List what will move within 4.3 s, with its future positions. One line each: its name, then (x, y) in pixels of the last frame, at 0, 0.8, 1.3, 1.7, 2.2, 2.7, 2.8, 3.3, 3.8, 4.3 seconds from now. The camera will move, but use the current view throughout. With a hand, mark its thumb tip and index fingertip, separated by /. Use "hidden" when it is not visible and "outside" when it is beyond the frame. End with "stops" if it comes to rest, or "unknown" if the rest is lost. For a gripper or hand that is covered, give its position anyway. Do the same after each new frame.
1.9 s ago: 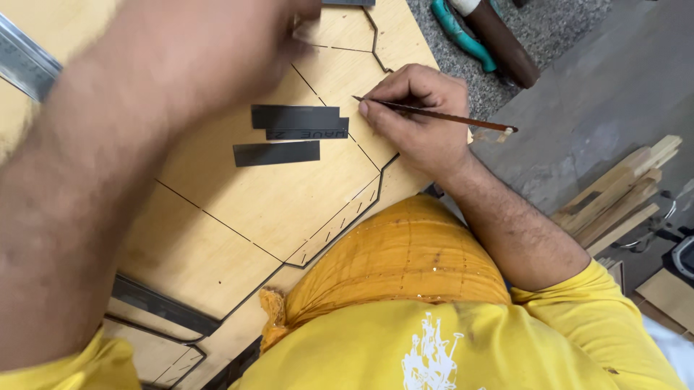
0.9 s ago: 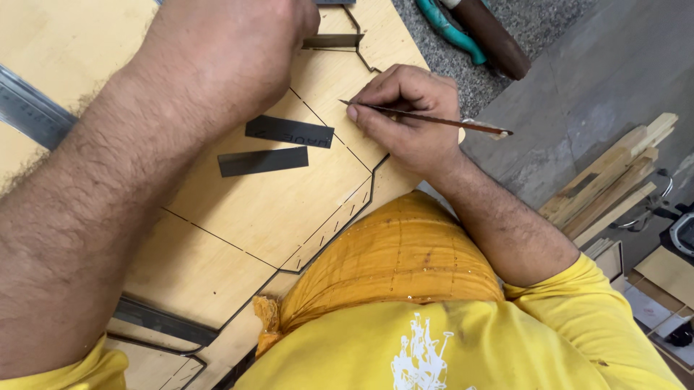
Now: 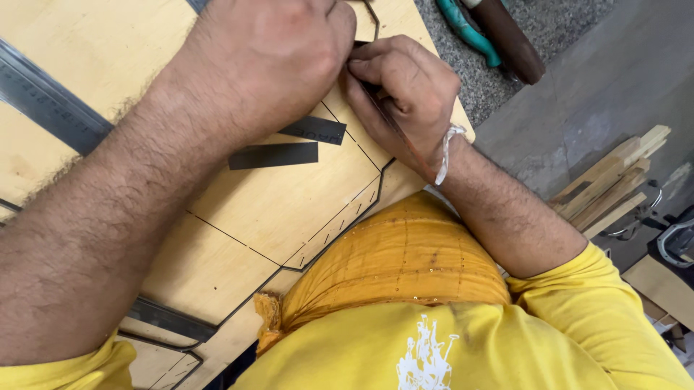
thin red-brown scriber with string: (390, 121) (378, 135) (375, 147) (391, 112) (446, 131) (449, 127) (451, 128) (450, 131) (444, 135) (443, 137)
short dark steel strip: (359, 44) (352, 50) (352, 54) (341, 56) outside (367, 3) stops
short dark steel strip: (309, 129) (309, 129) (309, 129) (309, 129) (309, 129) (309, 129) (309, 129) (321, 108) (357, 40) (357, 50)
left hand: (321, 38)/(308, 33) (324, 47)/(323, 36) (328, 52)/(322, 38) (309, 55)/(324, 34) (317, 1)/outside (280, 49)/(280, 33) (280, 85)/(287, 65) (285, 99)/(296, 92) (309, 41)/(320, 47) (317, 42)/(328, 41)
right hand: (345, 70)/(362, 70) (336, 77)/(350, 79) (332, 83)/(346, 86) (375, 32)/(375, 51) (376, 106)/(389, 106) (378, 105)/(393, 107) (379, 103)/(393, 105) (378, 109)/(394, 111) (374, 109)/(390, 110) (374, 106)/(388, 109)

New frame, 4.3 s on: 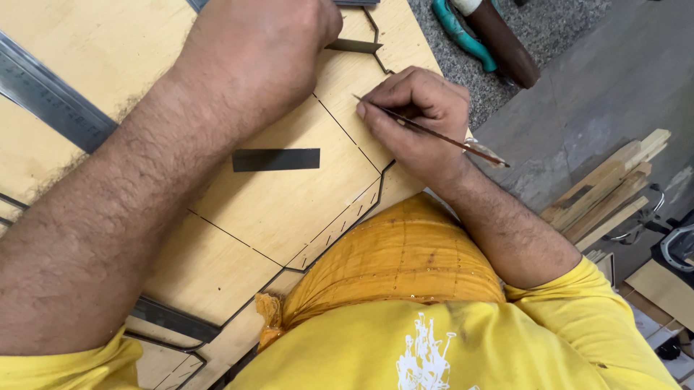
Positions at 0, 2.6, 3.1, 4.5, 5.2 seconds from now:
thin red-brown scriber with string: (432, 131) (441, 139) (444, 137) (446, 143) (397, 125)
short dark steel strip: (347, 46) (368, 2) stops
short dark steel strip: (276, 159) (276, 159) (297, 152) (356, 51) (361, 58)
left hand: (309, 37)/(319, 36) (273, 52)/(265, 44) (259, 153)/(261, 146) (324, 42)/(334, 45) (331, 50)/(334, 49)
right hand: (364, 100)/(378, 103) (374, 123)/(386, 122) (372, 124)/(385, 124) (378, 126)/(392, 126) (353, 81)/(368, 82)

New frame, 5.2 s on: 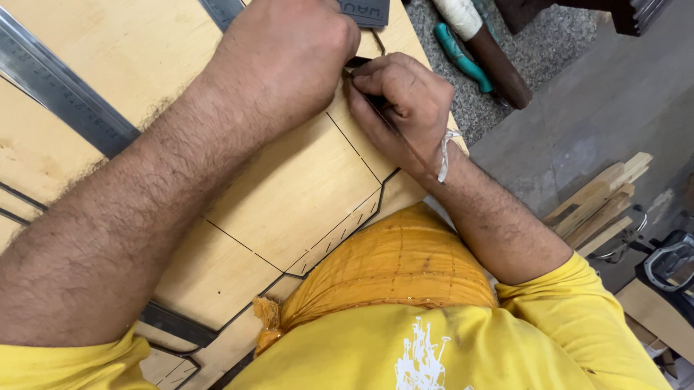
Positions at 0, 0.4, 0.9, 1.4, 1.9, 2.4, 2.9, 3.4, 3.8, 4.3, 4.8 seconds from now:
thin red-brown scriber with string: (393, 126) (383, 128) (412, 144) (440, 160) (447, 152) (470, 154) (502, 156) (512, 150) (520, 130) (518, 133) (526, 114)
plywood die board: (208, 178) (208, 178) (208, 178) (208, 178) (208, 178) (208, 178) (208, 178) (208, 178) (208, 178) (208, 178) (112, 175)
short dark steel strip: (357, 62) (353, 66) (354, 63) (392, 26) (407, 5) (437, 2) (387, 86) (370, 146) (370, 177) (361, 209) (361, 209)
left hand: (330, 53)/(332, 52) (337, 58)/(334, 56) (328, 56)/(333, 54) (343, 23)/(357, 18) (360, 37)/outside outside (356, 97)/(331, 76) (345, 126)/(332, 104) (345, 142)/(333, 122) (292, 89)/(252, 64) (345, 231)/(316, 199)
right hand: (351, 83)/(366, 84) (348, 85)/(359, 89) (401, 41)/(411, 58) (384, 137)/(393, 137) (383, 143)/(394, 142) (403, 140)/(415, 139) (431, 144)/(445, 145) (437, 146)/(452, 147) (441, 135)/(453, 133) (445, 139)/(456, 136) (452, 132)/(462, 128)

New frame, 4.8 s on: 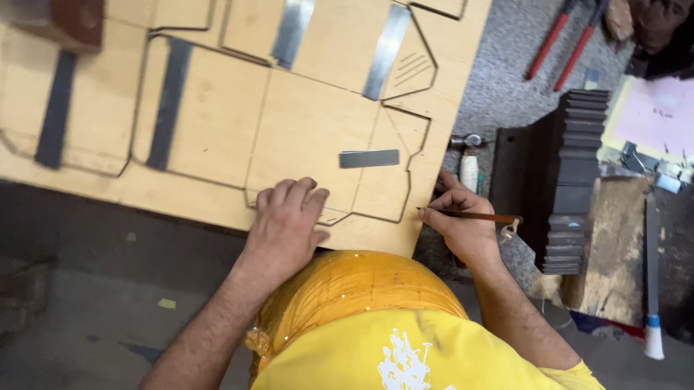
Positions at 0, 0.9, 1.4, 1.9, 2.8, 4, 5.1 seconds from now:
thin red-brown scriber with string: (471, 214) (458, 199) (387, 223) (592, 24) (554, 110) (518, 222) (505, 257)
plywood die board: (233, 97) (253, 86) (257, 68) (247, 39) (225, 23) (283, 91) (364, 151)
bunch of long steel strips: (386, 52) (386, 52) (386, 52) (386, 52) (386, 52) (386, 52) (371, 157)
left hand: (325, 233)/(324, 191) (285, 211)/(299, 198) (175, 210)/(194, 186) (162, 218)/(124, 201) (94, 246)/(87, 230) (37, 179)/(22, 163) (340, 166)/(330, 153)
right hand: (423, 211)/(431, 209) (412, 206)/(420, 205) (354, 246)/(364, 244) (528, 32)/(539, 27) (504, 112)/(509, 113) (479, 208)/(485, 208) (460, 228)/(466, 227)

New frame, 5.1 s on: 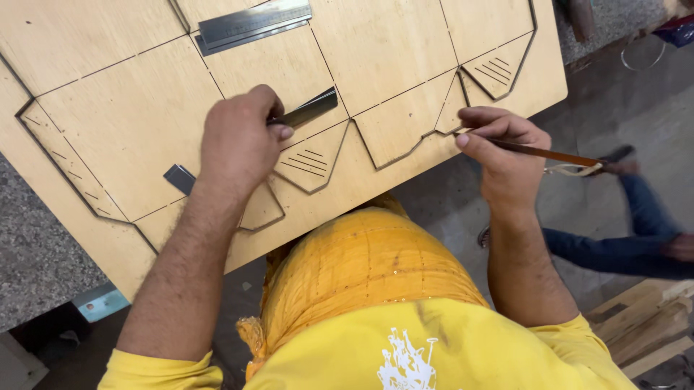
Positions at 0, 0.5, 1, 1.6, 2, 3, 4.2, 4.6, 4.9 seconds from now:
thin red-brown scriber with string: (531, 151) (510, 144) (509, 142) (502, 139) (495, 140) (451, 147) (484, 140) stops
bunch of long steel strips: (300, 113) (320, 100) (317, 99) (317, 99) (317, 99) (317, 99) (312, 113) (323, 105) (323, 105)
long steel strip: hidden hidden (328, 113) (320, 123) (322, 128) (334, 130) (297, 75) stops
left hand: (294, 127)/(278, 118) (294, 116)/(275, 104) (299, 128)/(298, 119) (287, 133)/(298, 125) (291, 144)/(299, 133) (290, 141)/(308, 135) (293, 139)/(286, 124) (306, 142)/(310, 133) (293, 135)/(311, 131)
right hand: (463, 137)/(470, 132) (445, 138)/(452, 134) (443, 136)/(450, 131) (436, 136)/(444, 131) (430, 139)/(439, 134) (390, 147)/(393, 138) (418, 138)/(427, 130) stops

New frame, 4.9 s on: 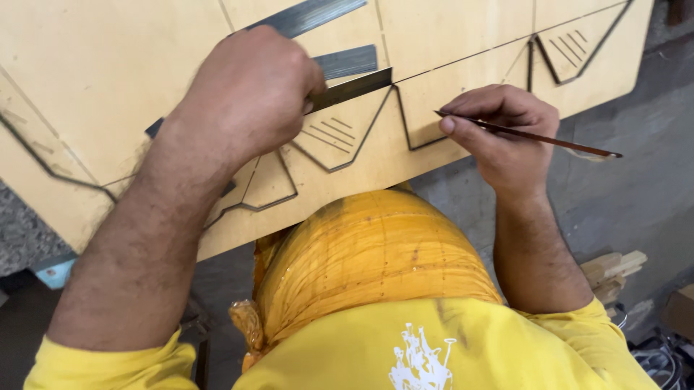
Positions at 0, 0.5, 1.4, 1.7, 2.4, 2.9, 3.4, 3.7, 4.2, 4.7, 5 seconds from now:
thin red-brown scriber with string: (528, 135) (529, 134) (524, 137) (525, 137) (526, 138) (533, 138) (538, 139) (542, 144) (533, 146) (552, 146) (529, 143)
bunch of long steel strips: (343, 63) (343, 63) (342, 59) (342, 65) (348, 72) (350, 41) (452, 8) outside outside outside outside
long steel strip: (345, 90) (347, 88) (334, 10) (334, 10) (334, 10) hidden hidden hidden hidden hidden hidden
left hand: (294, 93)/(316, 89) (305, 91)/(321, 85) (285, 67)/(293, 58) (279, 66)/(293, 53) (309, 78)/(303, 71) (285, 57)/(282, 23) (372, 30)/(397, 9) outside outside outside outside
right hand: (448, 119)/(460, 111) (447, 119)/(458, 110) (446, 123)/(458, 116) (447, 122)/(458, 115) (449, 122)/(461, 116) (454, 122)/(466, 114) (465, 121)/(475, 113) (475, 122)/(484, 114) (473, 127)/(482, 120) (482, 123)/(493, 116) (459, 124)/(469, 116)

